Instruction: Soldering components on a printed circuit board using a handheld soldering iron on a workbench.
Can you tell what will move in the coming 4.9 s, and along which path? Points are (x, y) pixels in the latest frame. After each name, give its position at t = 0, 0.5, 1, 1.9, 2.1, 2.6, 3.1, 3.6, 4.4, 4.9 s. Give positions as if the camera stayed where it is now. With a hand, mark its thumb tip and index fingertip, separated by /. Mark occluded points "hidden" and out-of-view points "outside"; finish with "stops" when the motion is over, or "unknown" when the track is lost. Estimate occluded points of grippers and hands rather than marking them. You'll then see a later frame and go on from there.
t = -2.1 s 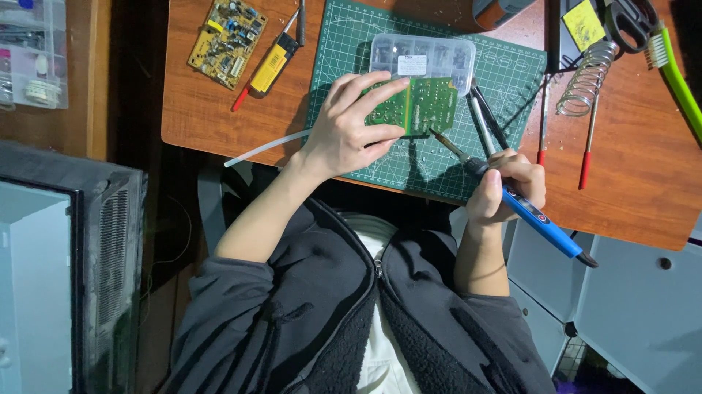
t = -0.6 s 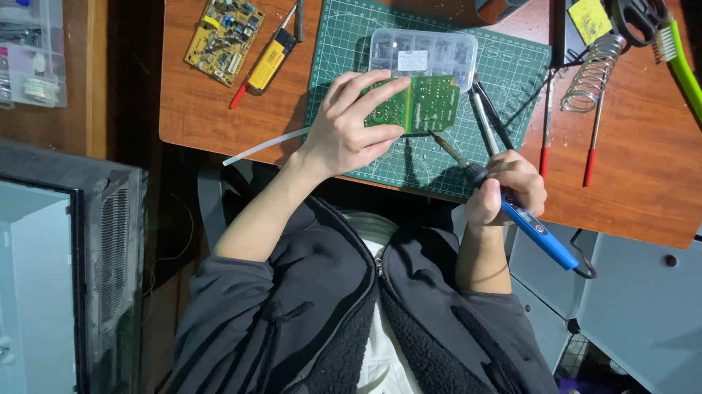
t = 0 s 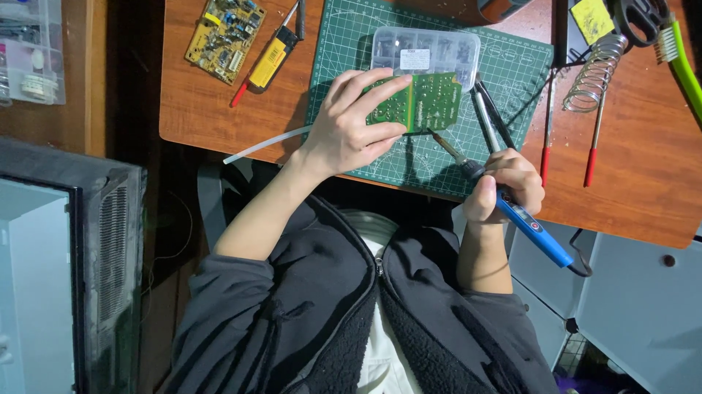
blue soldering iron: (503, 202) (504, 200) (501, 196) (503, 197) (501, 194) (502, 195) (502, 195) (500, 192) (498, 185) (508, 182)
right hand: (492, 174)/(496, 184) (489, 172)/(493, 178) (485, 172)/(489, 174) (487, 172)/(491, 174) (486, 167)/(490, 172) (485, 170)/(490, 173) (486, 171)/(490, 172) (483, 169)/(489, 168) (484, 160)/(491, 164) (497, 158)/(504, 161)

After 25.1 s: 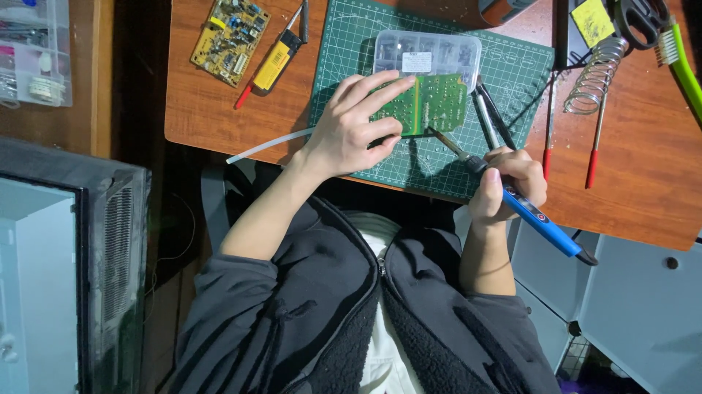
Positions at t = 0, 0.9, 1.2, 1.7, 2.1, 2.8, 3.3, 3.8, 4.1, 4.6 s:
blue soldering iron: (509, 195) (510, 201) (506, 199) (505, 203) (496, 201) (507, 203) stops
left hand: (396, 125)/(390, 133) (395, 125)/(390, 133) (394, 125)/(389, 134) (396, 124)/(385, 135) (397, 130)/(399, 130) (393, 129)/(405, 121) (397, 131)/(412, 111) (398, 129)/(410, 113) (398, 130)/(410, 113) (396, 128)/(406, 118)
right hand: (494, 169)/(497, 174) (494, 175)/(498, 179) (491, 171)/(494, 177) (491, 175)/(492, 179) (481, 174)/(480, 174) (499, 176)/(499, 180) stops

